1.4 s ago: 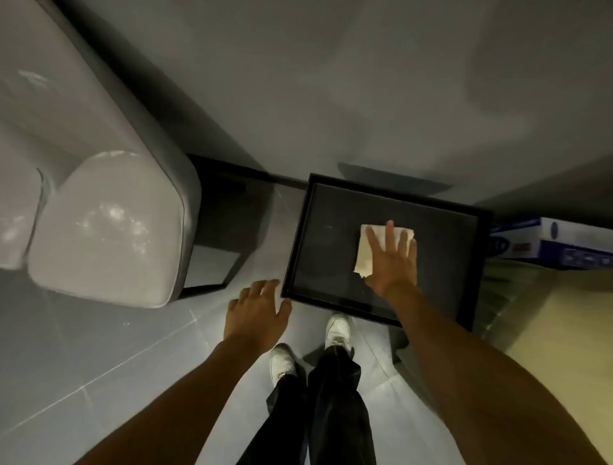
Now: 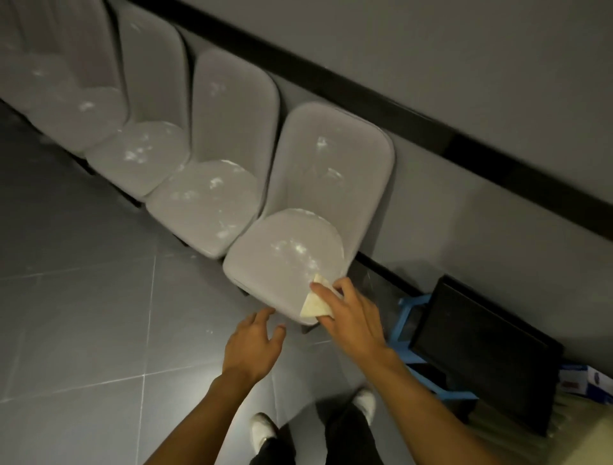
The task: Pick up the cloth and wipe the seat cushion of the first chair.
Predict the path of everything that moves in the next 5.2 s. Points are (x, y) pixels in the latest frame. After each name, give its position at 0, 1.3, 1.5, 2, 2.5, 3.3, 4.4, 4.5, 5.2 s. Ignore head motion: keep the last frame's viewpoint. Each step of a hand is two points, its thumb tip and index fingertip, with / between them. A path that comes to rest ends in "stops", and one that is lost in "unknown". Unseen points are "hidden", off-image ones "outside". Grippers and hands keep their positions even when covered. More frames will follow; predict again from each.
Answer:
pale yellow cloth: (319, 300) (307, 272) (314, 258) (309, 248) (321, 241) (303, 247) (309, 272) (320, 265) (290, 281)
left hand: (282, 322)/(273, 307) (266, 279)/(272, 274) (267, 274)/(272, 269) (263, 270)/(270, 261) stops
right hand: (318, 325)/(315, 290) (299, 273)/(316, 263) (306, 259)/(322, 247) (304, 241)/(307, 241) (306, 243)/(324, 234) (303, 251)/(300, 244) (302, 273)/(306, 266) (311, 268)/(318, 259) (286, 284)/(288, 276)

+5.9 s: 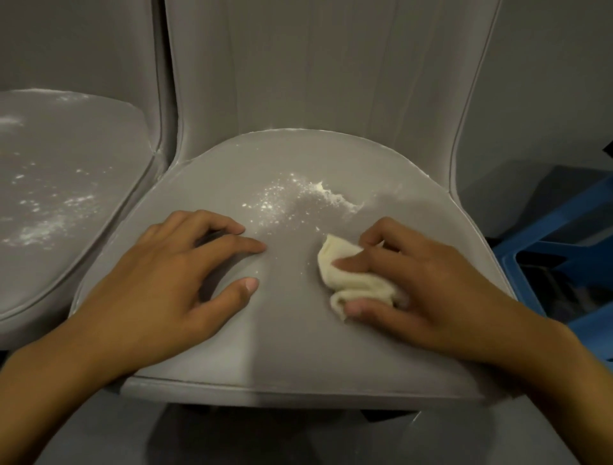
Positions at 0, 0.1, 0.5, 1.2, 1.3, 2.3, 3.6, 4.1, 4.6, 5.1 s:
pale yellow cloth: (356, 278) (360, 278) (352, 309) (329, 338) (349, 277) (366, 186) (311, 203) (317, 155) (262, 176) (247, 210)
left hand: (250, 282)/(263, 247) (248, 282)/(262, 246) (247, 280)/(261, 247) (249, 279)/(261, 246) (247, 281)/(261, 246) (249, 278)/(263, 245) (247, 274)/(262, 248) (246, 274)/(261, 248) (245, 274)/(258, 250) (193, 239)/(205, 210)
right hand: (348, 306)/(334, 267) (358, 304)/(337, 260) (354, 330)/(332, 299) (332, 360)/(306, 325) (344, 306)/(330, 271) (352, 186)/(354, 190) (311, 210)/(298, 191) (319, 163)/(311, 153) (270, 197)/(253, 181) (240, 229)/(220, 193)

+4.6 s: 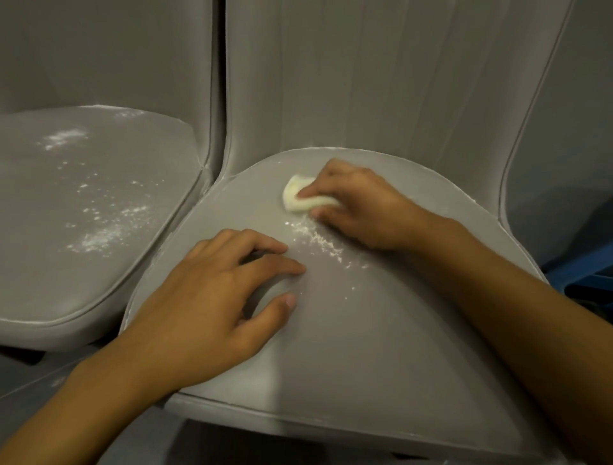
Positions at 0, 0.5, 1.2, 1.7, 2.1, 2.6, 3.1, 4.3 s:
pale yellow cloth: (306, 196) (294, 230) (354, 197) (273, 142) (291, 222) (325, 238) (334, 234) (345, 251)
left hand: (293, 296)/(304, 271) (244, 257)/(254, 229) (328, 204)/(341, 181) (278, 155)/(287, 133) (297, 204)/(307, 192) (329, 251)/(343, 221) (337, 243)/(353, 229) (360, 271)/(375, 244)
right hand: (313, 216)/(298, 199) (287, 249)/(268, 212) (379, 193)/(367, 132) (403, 174)/(415, 146) (406, 236)/(386, 209) (401, 238)/(385, 210) (401, 235)/(385, 212) (397, 238)/(387, 212)

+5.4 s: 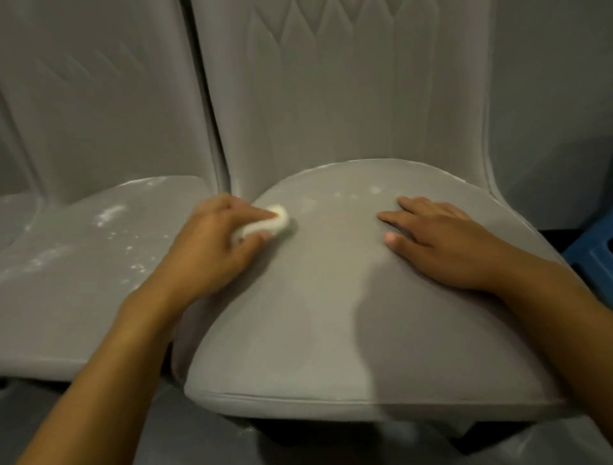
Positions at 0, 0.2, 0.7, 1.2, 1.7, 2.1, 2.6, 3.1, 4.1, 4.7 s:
pale yellow cloth: (266, 223) (243, 233) (233, 223) (253, 218) (301, 207) (310, 188) (368, 178) (410, 185) (354, 165) (288, 193)
left hand: (267, 230)/(276, 216) (243, 238)/(252, 226) (240, 232)/(245, 208) (258, 226)/(261, 205) (292, 210)/(293, 203) (306, 192)/(310, 190) (362, 178)/(370, 180) (404, 183)/(423, 178) (342, 167)/(361, 157) (292, 189)/(286, 204)

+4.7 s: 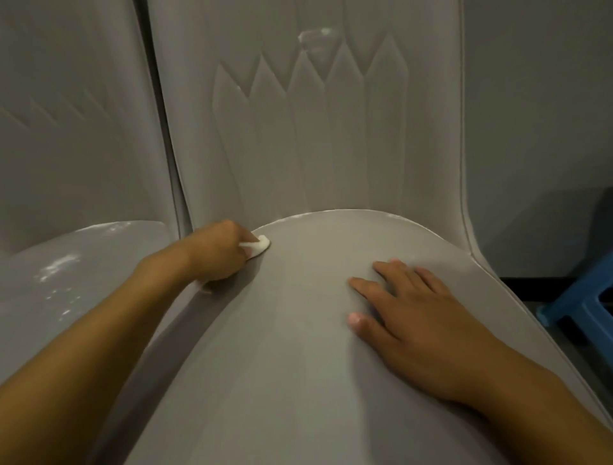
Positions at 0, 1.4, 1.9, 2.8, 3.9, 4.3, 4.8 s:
pale yellow cloth: (254, 247) (397, 266) (362, 275) (240, 236) (266, 230) (259, 217) (249, 238)
left hand: (257, 244)/(252, 259) (394, 268)/(412, 261) (353, 279)/(380, 266) (233, 243)/(241, 230) (260, 232)/(260, 232) (260, 224)/(260, 218) (249, 235)/(252, 241)
right hand: (361, 313)/(347, 269) (417, 276)/(425, 262) (391, 283)/(415, 248) (281, 268)/(292, 229) (254, 280)/(266, 242) stops

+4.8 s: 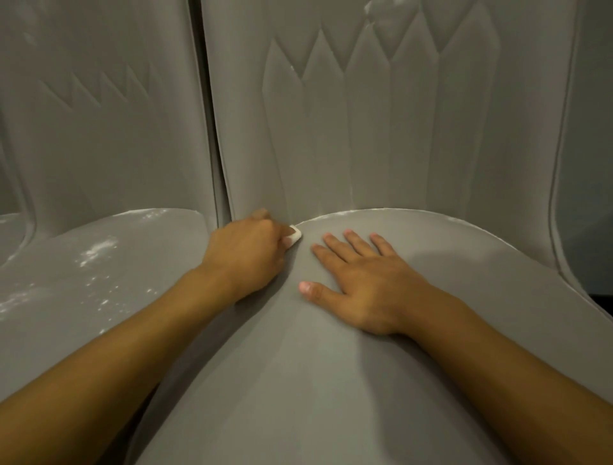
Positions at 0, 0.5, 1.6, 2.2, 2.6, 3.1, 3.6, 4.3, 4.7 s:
pale yellow cloth: (292, 236) (294, 241) (275, 255) (278, 253) (279, 252) (266, 258) (324, 223) (319, 226) (324, 215)
left hand: (293, 233)/(295, 239) (287, 240)/(279, 246) (271, 256)/(270, 264) (289, 234)/(282, 236) (276, 250)/(270, 259) (264, 254)/(270, 259) (315, 226)/(311, 223) (319, 224)/(314, 224) (325, 213)/(326, 211)
right hand: (304, 283)/(313, 240) (306, 286)/(313, 243) (306, 286)/(313, 243) (307, 286)/(312, 243) (307, 287)/(312, 244) (290, 293)/(296, 241) (289, 290)/(298, 251) stops

